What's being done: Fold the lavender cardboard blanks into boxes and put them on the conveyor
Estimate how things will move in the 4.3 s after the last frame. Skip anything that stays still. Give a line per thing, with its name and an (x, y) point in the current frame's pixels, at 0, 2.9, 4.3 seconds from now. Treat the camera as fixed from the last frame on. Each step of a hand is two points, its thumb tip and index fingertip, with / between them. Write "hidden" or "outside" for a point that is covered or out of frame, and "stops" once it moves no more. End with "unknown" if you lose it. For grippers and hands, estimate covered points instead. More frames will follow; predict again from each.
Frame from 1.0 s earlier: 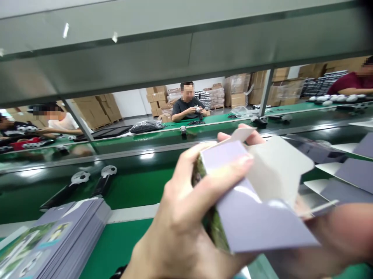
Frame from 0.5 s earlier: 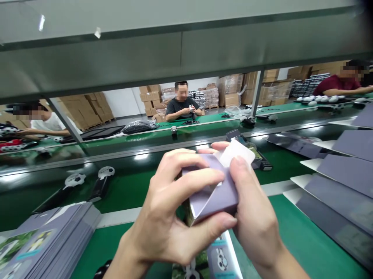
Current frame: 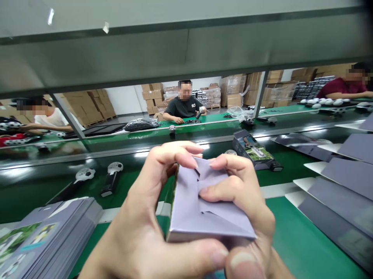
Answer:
lavender cardboard box: (207, 203) hidden (258, 160)
lavender cardboard box: hidden (198, 197) (159, 168)
right hand: (185, 250)/(198, 199) (167, 243)/(188, 175) (211, 208)/(215, 190)

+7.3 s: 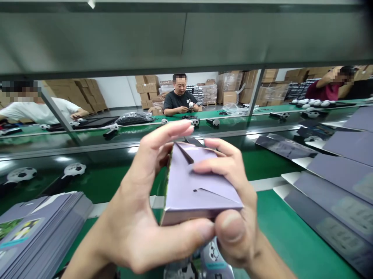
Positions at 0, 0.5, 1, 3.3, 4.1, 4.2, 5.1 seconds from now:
lavender cardboard box: (199, 184) (179, 155) (292, 148) stops
lavender cardboard box: hidden hidden (197, 237) (200, 197) (168, 142) (138, 130) (195, 162)
left hand: (216, 221)/(185, 126) (176, 169)/(174, 129) (182, 182)/(182, 166) unknown

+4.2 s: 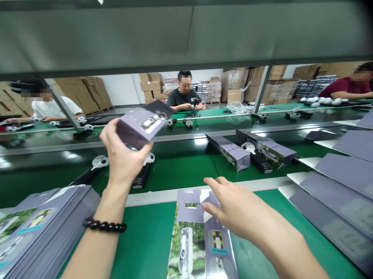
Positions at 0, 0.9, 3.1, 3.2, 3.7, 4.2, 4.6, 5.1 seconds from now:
lavender cardboard box: (145, 125) (200, 159) stops
lavender cardboard box: (201, 236) (202, 236) (210, 186) (203, 182) (193, 177) (150, 135) (147, 151) (152, 149)
left hand: (155, 144)/(131, 118) (161, 143)/(159, 146) (248, 221)/(220, 171) unknown
right hand: (208, 199)/(204, 179) (210, 210)/(213, 193) (224, 195)/(221, 122) unknown

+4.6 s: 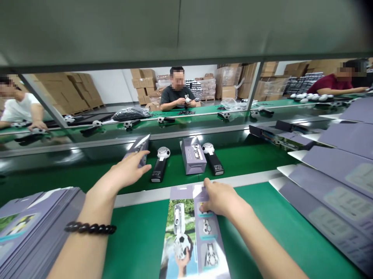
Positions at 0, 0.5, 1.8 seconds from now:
lavender cardboard box: (192, 232) (187, 233) (213, 166)
left hand: (148, 165)/(145, 153) (153, 158)/(147, 148) (190, 143)/(173, 127)
right hand: (202, 206)/(206, 190) (204, 187)/(207, 183) (256, 131)/(223, 125)

